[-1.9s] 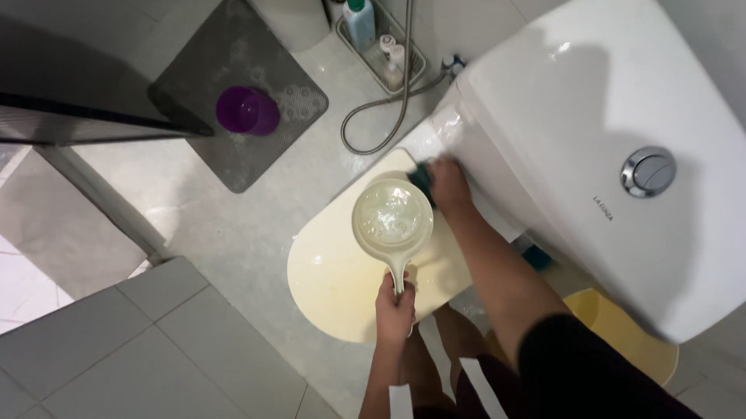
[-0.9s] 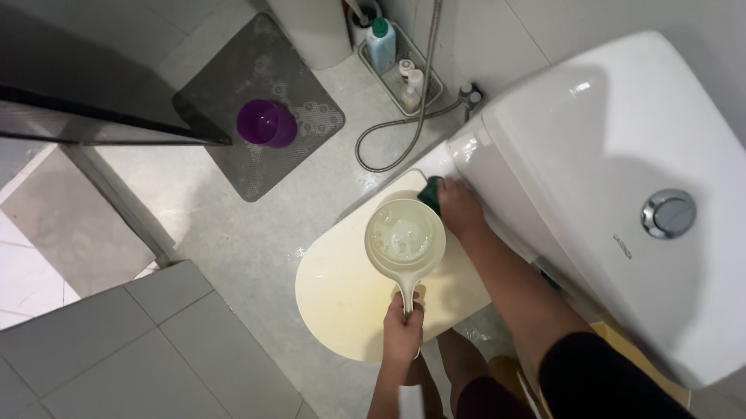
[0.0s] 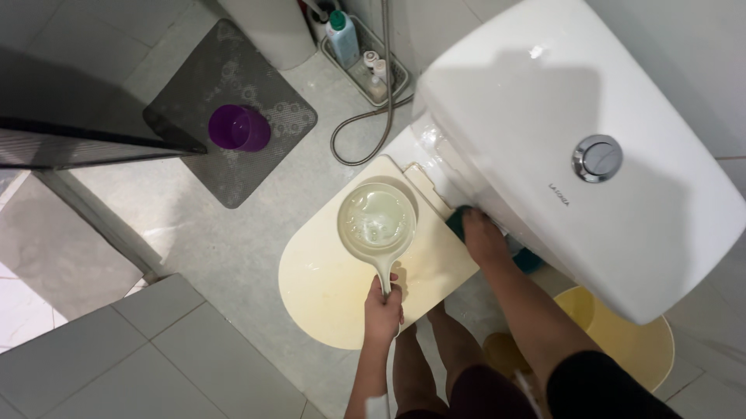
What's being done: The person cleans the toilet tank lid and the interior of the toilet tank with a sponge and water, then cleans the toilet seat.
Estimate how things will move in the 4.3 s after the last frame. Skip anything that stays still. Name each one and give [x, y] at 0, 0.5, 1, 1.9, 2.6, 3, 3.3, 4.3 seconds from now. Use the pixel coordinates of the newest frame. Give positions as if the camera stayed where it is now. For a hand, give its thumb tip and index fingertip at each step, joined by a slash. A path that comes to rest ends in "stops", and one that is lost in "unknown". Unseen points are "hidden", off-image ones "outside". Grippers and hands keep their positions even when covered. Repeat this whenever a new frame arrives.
cream plastic water dipper: [377, 222] [374, 233] [361, 266] [312, 312] [368, 280] [451, 269] [575, 220] [655, 197]
green scouring sponge: [459, 221] [472, 245] [434, 237] [336, 262] [454, 245] [494, 262] [633, 257] [661, 191]
left hand: [397, 289]/[397, 278] [401, 296]/[399, 287] [379, 335]/[379, 328] [328, 382]/[327, 376] [372, 365]/[374, 355] outside/[427, 406] [556, 405]/[545, 370] [585, 361]/[624, 355]
right hand: [471, 224]/[469, 218] [477, 253]/[481, 241] [429, 243]/[425, 216] [317, 308]/[302, 278] [454, 253]/[459, 244] [508, 274]/[506, 266] [678, 284]/[671, 269] [665, 402]/[689, 386]

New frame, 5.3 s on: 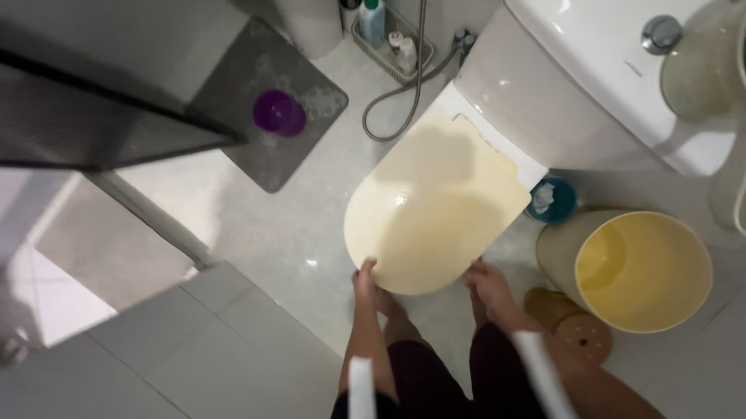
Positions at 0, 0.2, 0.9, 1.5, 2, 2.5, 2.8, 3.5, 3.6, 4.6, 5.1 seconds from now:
cream toilet seat with lid: [431, 209] [437, 206] [567, 173] [482, 221] [442, 221] [440, 212] [451, 216] [447, 208] [444, 209] [450, 203] [441, 204]
left hand: [373, 264]/[366, 270] [375, 262]/[378, 275] [590, 144]/[575, 180] [435, 266]/[433, 276] [396, 272]/[377, 229] [428, 180]/[409, 142] [440, 165]/[414, 134] [464, 149]/[453, 112] [485, 153]/[500, 140] [517, 141]/[523, 130] [501, 148]/[511, 134]
right hand: [467, 283]/[464, 272] [459, 302]/[469, 286] [669, 231]/[645, 223] [518, 300]/[539, 277] [485, 218]/[491, 205] [479, 174]/[495, 163] [488, 171]/[501, 160] [496, 177]/[496, 159] [502, 181]/[508, 162] [531, 193]/[539, 208] [528, 176]/[540, 180]

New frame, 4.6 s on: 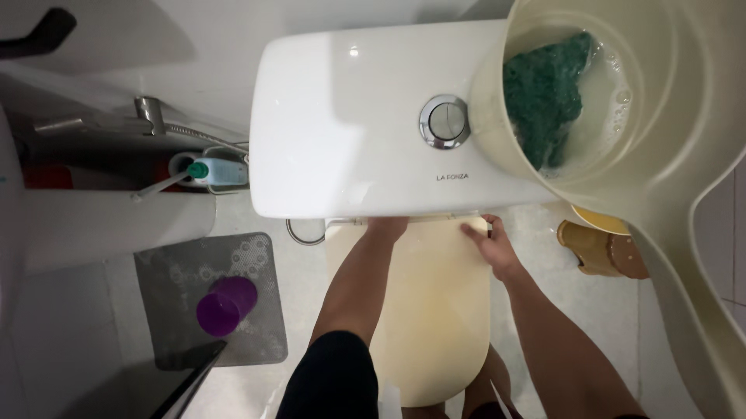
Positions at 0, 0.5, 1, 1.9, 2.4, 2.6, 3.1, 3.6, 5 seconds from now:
cream toilet seat with lid: [417, 303] [412, 305] [405, 319] [420, 413] outside outside outside [444, 401] outside
left hand: [407, 195]/[402, 178] [402, 202]/[396, 182] [400, 213]/[393, 199] outside outside outside outside outside [468, 394]/[429, 378]
right hand: [463, 227]/[481, 219] [446, 213]/[457, 200] [423, 249]/[440, 241] [453, 343]/[463, 297] [480, 361]/[456, 353] [488, 391]/[461, 371] [508, 401]/[473, 346] [527, 402]/[486, 330] outside/[506, 415]

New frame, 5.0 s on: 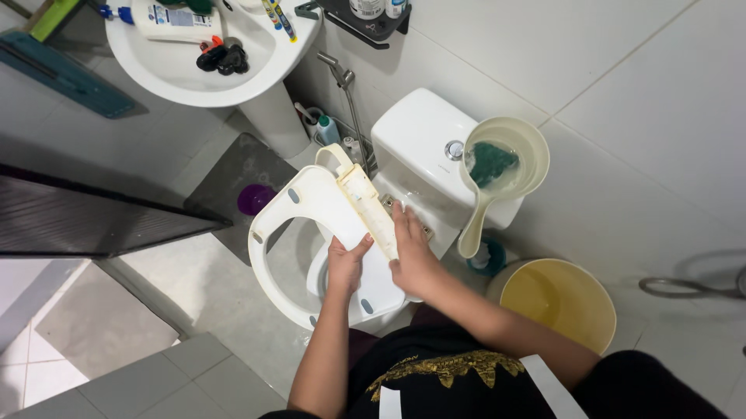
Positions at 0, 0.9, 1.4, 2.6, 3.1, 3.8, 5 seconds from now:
green scouring sponge: [492, 163] [471, 137] [349, 224] [346, 212] [355, 228] [385, 143] [352, 220]
cream toilet seat with lid: [329, 244] [328, 266] [305, 287] [302, 283] [307, 296] [314, 290] [313, 294]
left hand: [370, 236]/[360, 222] [371, 235]/[359, 229] [367, 252]/[355, 242] [364, 255]/[350, 243] [363, 264]/[351, 254] [367, 263]/[356, 253] [371, 267]/[359, 257]
right hand: [392, 259]/[393, 200] [470, 139]/[474, 120] [364, 238]/[354, 227] [352, 223]/[356, 180] [347, 199]/[338, 184] [382, 156]/[381, 133] [347, 215]/[357, 202]

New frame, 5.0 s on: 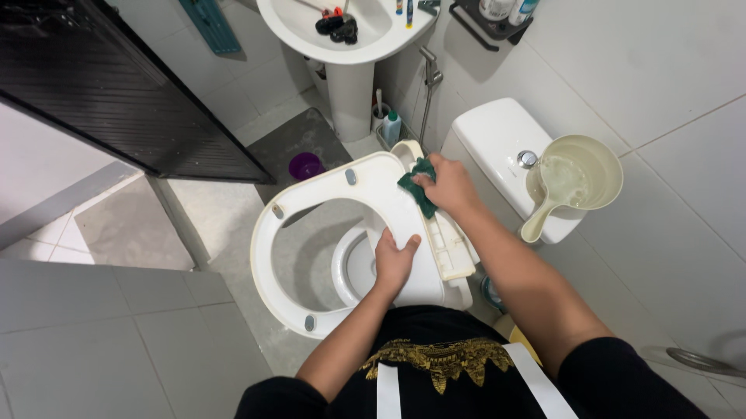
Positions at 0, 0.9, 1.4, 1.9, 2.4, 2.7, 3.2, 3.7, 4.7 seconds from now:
green scouring sponge: [418, 186] [435, 218] [435, 224] [428, 210] [413, 173] [417, 195] [459, 151] [436, 167] [437, 182]
left hand: [418, 236]/[408, 224] [413, 233]/[405, 222] [407, 233]/[397, 223] [403, 231]/[395, 224] [412, 233]/[403, 226] [415, 238]/[407, 230] [417, 238]/[410, 230] [422, 236]/[412, 226] [412, 233]/[404, 224]
right hand: [416, 180]/[428, 172] [441, 212]/[448, 214] [436, 222]/[447, 223] [422, 225]/[434, 211] [428, 181]/[426, 171] [431, 202]/[422, 202] [463, 161]/[463, 152] [438, 173]/[437, 157] [438, 193]/[446, 185]

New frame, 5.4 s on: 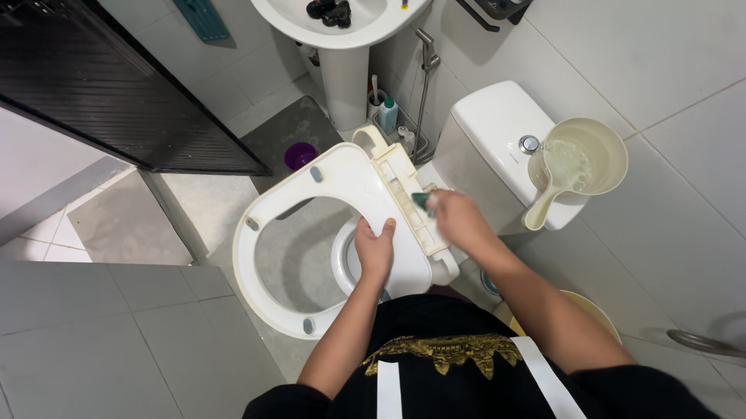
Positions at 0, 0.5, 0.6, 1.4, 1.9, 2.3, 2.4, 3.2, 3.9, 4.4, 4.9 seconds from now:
green scouring sponge: [423, 201] [425, 215] [423, 218] [431, 203] [448, 211] [448, 208] [458, 198] [432, 208] [407, 207] [406, 207] [410, 219]
cream toilet seat with lid: [338, 236] [337, 242] [338, 244] [338, 232] [335, 223] [332, 228] [334, 232] [322, 236] [334, 237] [322, 230] [340, 231]
left hand: [390, 218]/[382, 211] [388, 214]/[379, 209] [389, 214]/[379, 208] [392, 209]/[384, 202] [387, 206]/[378, 198] [381, 202]/[371, 194] [379, 202]/[369, 195] [381, 208]/[369, 201] [393, 219]/[384, 210] stops
right hand: [434, 197]/[433, 195] [418, 226]/[432, 189] [418, 227]/[428, 190] [435, 211]/[440, 192] [457, 230]/[443, 203] [463, 228]/[450, 213] [468, 217]/[459, 202] [444, 226]/[432, 218] [414, 223]/[412, 213] [414, 226]/[414, 220] [418, 238]/[410, 212]

